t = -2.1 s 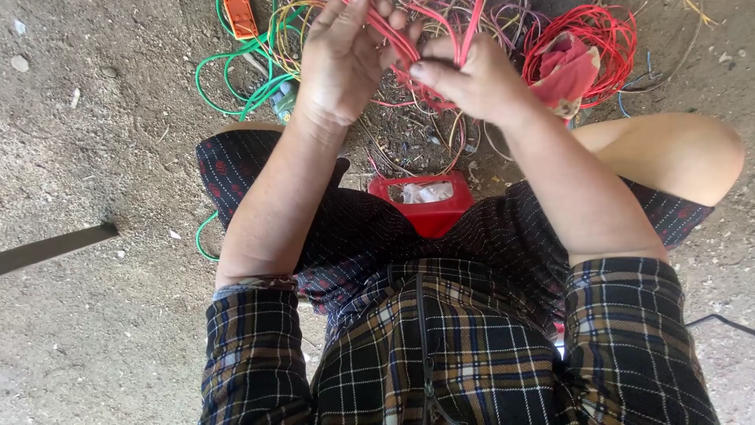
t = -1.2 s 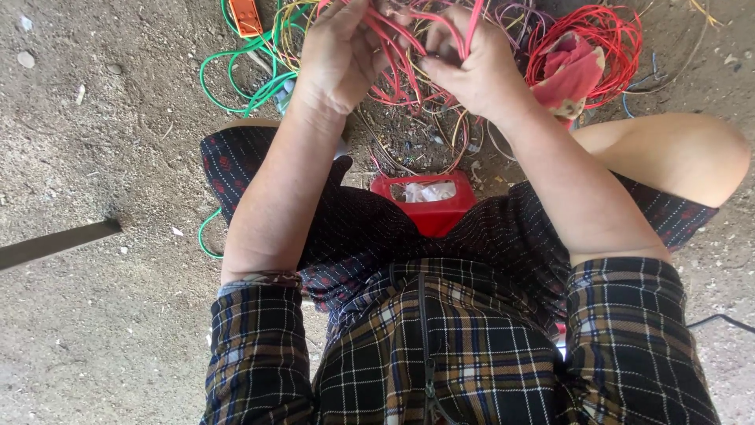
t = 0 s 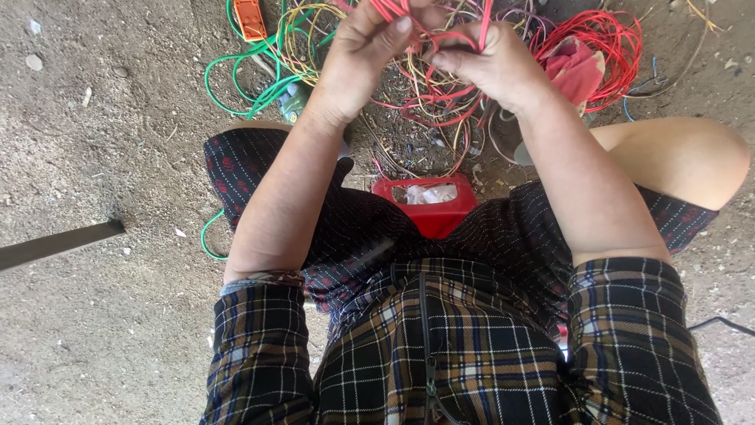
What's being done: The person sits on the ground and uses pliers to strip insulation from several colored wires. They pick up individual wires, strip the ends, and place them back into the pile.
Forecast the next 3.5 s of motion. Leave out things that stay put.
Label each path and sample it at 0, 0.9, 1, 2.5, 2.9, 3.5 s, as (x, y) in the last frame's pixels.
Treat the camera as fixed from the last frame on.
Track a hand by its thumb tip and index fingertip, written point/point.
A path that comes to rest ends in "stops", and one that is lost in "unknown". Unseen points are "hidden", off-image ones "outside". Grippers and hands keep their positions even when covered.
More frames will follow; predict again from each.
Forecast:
pinkish-red wire coil: (432, 47) (428, 60) (423, 62) (446, 40) (441, 41) (427, 42)
left hand: (410, 25)/(425, 9) outside outside (403, 39)/(457, 68) (390, 38)/(437, 27) outside/(374, 33)
right hand: (430, 61)/(430, 57) (444, 95)/(445, 88) (448, 106)/(445, 100) unknown

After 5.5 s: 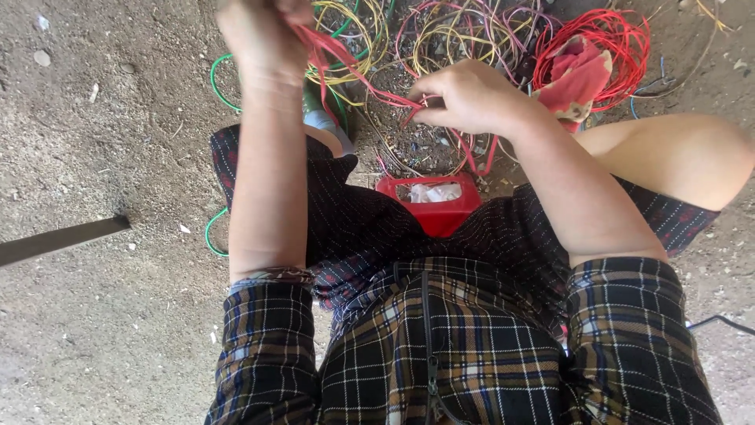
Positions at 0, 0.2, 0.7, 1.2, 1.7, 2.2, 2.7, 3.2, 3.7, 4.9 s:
pinkish-red wire coil: (372, 83) (405, 100) (455, 97) (443, 71) (433, 63) (443, 62) (398, 59) (399, 70) (402, 75) (436, 36)
left hand: outside (397, 26)/(403, 26) (425, 73)/(434, 85) (411, 40)/(419, 52) (427, 58)/(435, 69) (419, 58)/(416, 70) outside/(364, 19) outside/(316, 11) outside/(319, 9) (400, 23)/(414, 47)
right hand: (417, 122)/(412, 98) (418, 124)/(412, 105) (462, 62)/(463, 59) (529, 22)/(462, 20) (464, 34)/(464, 45) (440, 64)/(442, 27) (452, 62)/(452, 60) outside/(516, 27) outside/(488, 5) (461, 13)/(438, 37)

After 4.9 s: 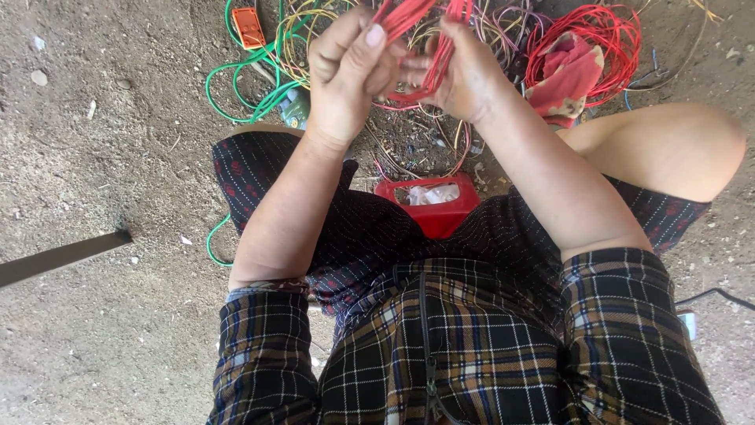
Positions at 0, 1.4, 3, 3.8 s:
pinkish-red wire coil: (419, 41) (448, 30) (408, 85) (241, 20)
red and cream cloth: (566, 77) (566, 77) (566, 77) (565, 59)
left hand: (378, 32)/(395, 54) (447, 85)/(438, 24) (359, 37)/(364, 18) (190, 6)/(205, 11)
right hand: (444, 17)/(424, 40) (445, 19)/(453, 29) (459, 43)/(467, 9) (551, 90)/(601, 60)

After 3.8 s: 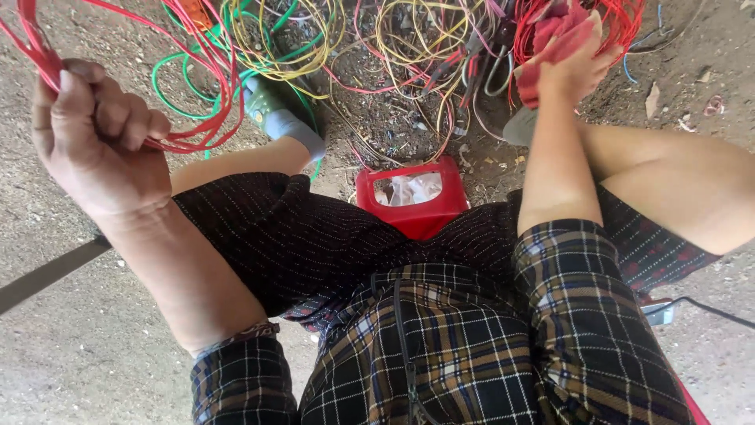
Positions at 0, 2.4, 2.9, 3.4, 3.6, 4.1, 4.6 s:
pinkish-red wire coil: (147, 77) hidden hidden (222, 126) (224, 123) (226, 122) (250, 119)
red-handled pliers: hidden (463, 64) (457, 73) (444, 124) (443, 121) (439, 117) (406, 90)
right hand: (544, 65)/(602, 29) (452, 33)/(465, 46) (438, 76)/(434, 88) (444, 145)/(444, 148) (450, 144)/(445, 149) (438, 144)/(433, 141) (397, 110)/(406, 113)

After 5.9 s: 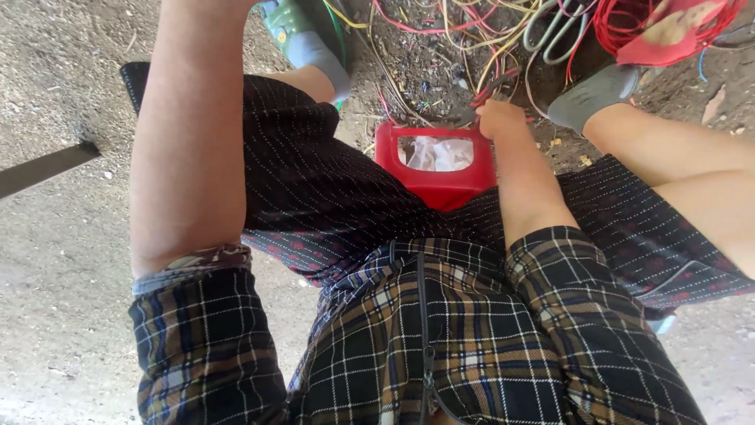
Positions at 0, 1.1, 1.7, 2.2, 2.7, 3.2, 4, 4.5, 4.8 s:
red-handled pliers: (493, 92) (512, 59) hidden hidden outside outside (543, 55) (520, 79) (583, 55)
dull yellow wire: hidden (493, 41) hidden hidden (556, 31) outside (521, 9) (495, 82) (518, 77)
right hand: (491, 121)/(482, 121) (484, 78)/(484, 73) unknown

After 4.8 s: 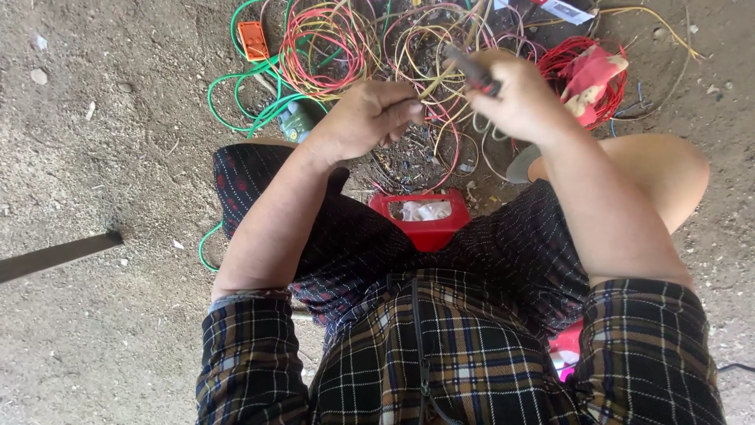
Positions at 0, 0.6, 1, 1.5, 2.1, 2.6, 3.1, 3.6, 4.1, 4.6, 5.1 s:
red-handled pliers: (475, 73) (447, 88) (482, 59) (492, 53) (464, 75) (473, 79) (460, 80) (475, 70) (476, 76) (454, 84) (522, 39)
left hand: (419, 111)/(418, 126) (422, 99)/(428, 104) (416, 104)/(420, 112) (403, 113)/(406, 128) (417, 107)/(417, 116) (409, 125)/(394, 137) (405, 116)/(418, 121) (404, 116)/(407, 127) (394, 122)/(395, 136) (417, 101)/(425, 110) (385, 119)/(382, 127)
right hand: (473, 99)/(469, 89) (451, 111)/(442, 96) (474, 94)/(455, 69) (483, 86)/(464, 59) (461, 108)/(447, 84) (467, 112)/(448, 84) (465, 108)/(456, 85) (479, 96)/(471, 71) (475, 103)/(466, 73) (456, 109)/(445, 85) (505, 61)/(495, 36)

